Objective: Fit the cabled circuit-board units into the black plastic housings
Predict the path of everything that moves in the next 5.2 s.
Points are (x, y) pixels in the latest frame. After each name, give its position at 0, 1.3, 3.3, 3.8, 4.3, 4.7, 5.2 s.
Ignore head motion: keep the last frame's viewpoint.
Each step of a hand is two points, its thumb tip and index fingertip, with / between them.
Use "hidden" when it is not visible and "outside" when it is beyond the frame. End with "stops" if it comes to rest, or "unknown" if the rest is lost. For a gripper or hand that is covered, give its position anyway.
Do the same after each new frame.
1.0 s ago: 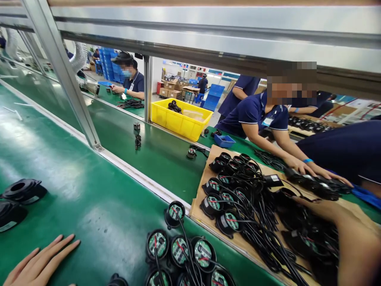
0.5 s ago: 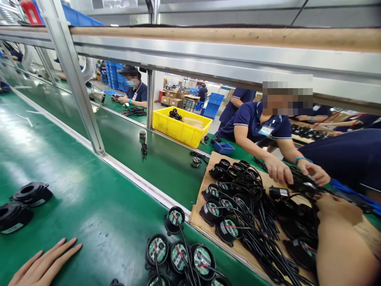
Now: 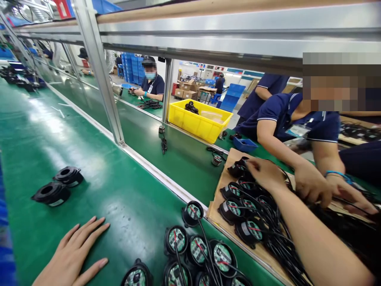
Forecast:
cabled circuit-board unit: (217, 159) (79, 241) (105, 242) stops
cabled circuit-board unit: (161, 131) (161, 131) (148, 161) (100, 199) (95, 212) (90, 218) (88, 216)
left hand: (103, 255)/(109, 226) (101, 263)/(105, 229) unknown

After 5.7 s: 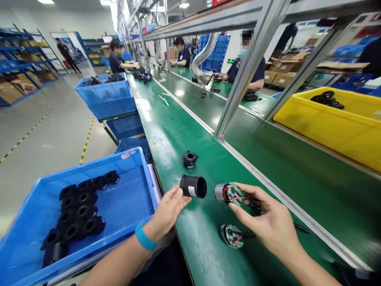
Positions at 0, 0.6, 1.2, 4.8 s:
cabled circuit-board unit: (229, 193) (208, 202) (189, 202) outside
black plastic housing: (193, 187) (193, 202) (187, 206) outside
left hand: (181, 187)/(188, 186) (187, 212)/(192, 195) (198, 220)/(189, 194) outside
right hand: (229, 202)/(230, 187) (210, 211)/(211, 193) (214, 214)/(213, 185) outside

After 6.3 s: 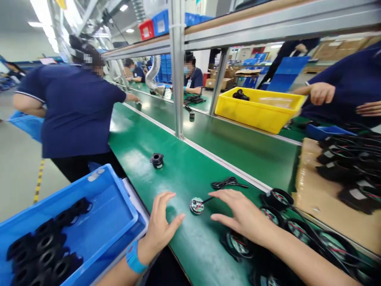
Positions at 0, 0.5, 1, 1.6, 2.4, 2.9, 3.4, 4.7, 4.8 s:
cabled circuit-board unit: (196, 206) (197, 207) (197, 214) (205, 193) (177, 207) (169, 203) (164, 204) (173, 208) (173, 210)
black plastic housing: (157, 160) (157, 160) (158, 160) (182, 195) (176, 212) (168, 207) (166, 205) (173, 210) (174, 211)
left hand: (180, 212)/(175, 194) (171, 186)/(164, 168) (166, 166)/(160, 155) (165, 196)/(180, 193) (182, 234)/(169, 194) (177, 218)/(167, 196) (174, 220)/(165, 195) (181, 222)/(172, 199) (182, 223)/(172, 198)
right hand: (212, 215)/(209, 196) (194, 213)/(199, 204) (197, 239)/(203, 209) (206, 201)/(214, 190) (173, 213)/(182, 203) (205, 206)/(204, 202) (196, 209)/(194, 201) (200, 209)/(199, 203) (201, 207)/(199, 200)

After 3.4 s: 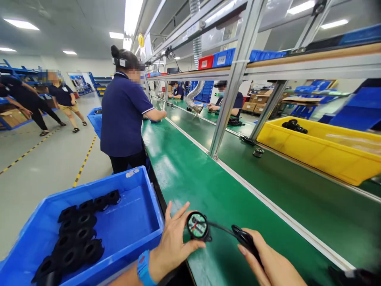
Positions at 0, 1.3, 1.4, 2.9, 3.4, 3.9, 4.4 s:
cabled circuit-board unit: (197, 225) (205, 235) (206, 237) (211, 253) (208, 249) (207, 248) (211, 249)
black plastic housing: (198, 227) (204, 237) (206, 239) (208, 254) (206, 250) (205, 249) (209, 249)
left hand: (206, 249)/(197, 216) (214, 256)/(204, 223) (214, 257)/(204, 222) (219, 272)/(211, 239) (214, 263)/(209, 236) (216, 267)/(209, 237) (217, 263)/(207, 238)
right hand: (239, 247)/(235, 236) (242, 250)/(239, 241) (243, 248)/(239, 238) (212, 248)/(216, 257) (210, 247)/(213, 255) (210, 248)/(207, 245) (218, 260)/(214, 241)

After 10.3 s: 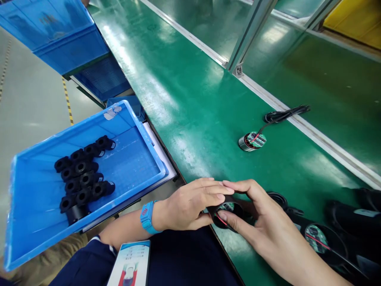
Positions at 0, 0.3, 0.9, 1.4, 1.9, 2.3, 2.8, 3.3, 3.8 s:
cabled circuit-board unit: (225, 211) (227, 214) (224, 215) (222, 216) (220, 212) (218, 215) (218, 207) stops
black plastic housing: (224, 212) (225, 215) (222, 210) (221, 212) (216, 212) (213, 214) (213, 207) stops
left hand: (221, 219)/(230, 202) (221, 222)/(235, 204) (221, 219)/(229, 201) (222, 222)/(228, 202) (222, 224)/(226, 202) (222, 230)/(225, 204) (224, 227)/(218, 195) (218, 221)/(214, 202) (219, 222)/(213, 201)
right hand: (222, 207)/(223, 188) (223, 210)/(224, 194) (232, 219)/(220, 212) (228, 220)/(217, 214) (229, 212)/(229, 220) (223, 213)/(214, 218) (220, 222)/(216, 204) (218, 219)/(217, 200) (217, 220)/(219, 201)

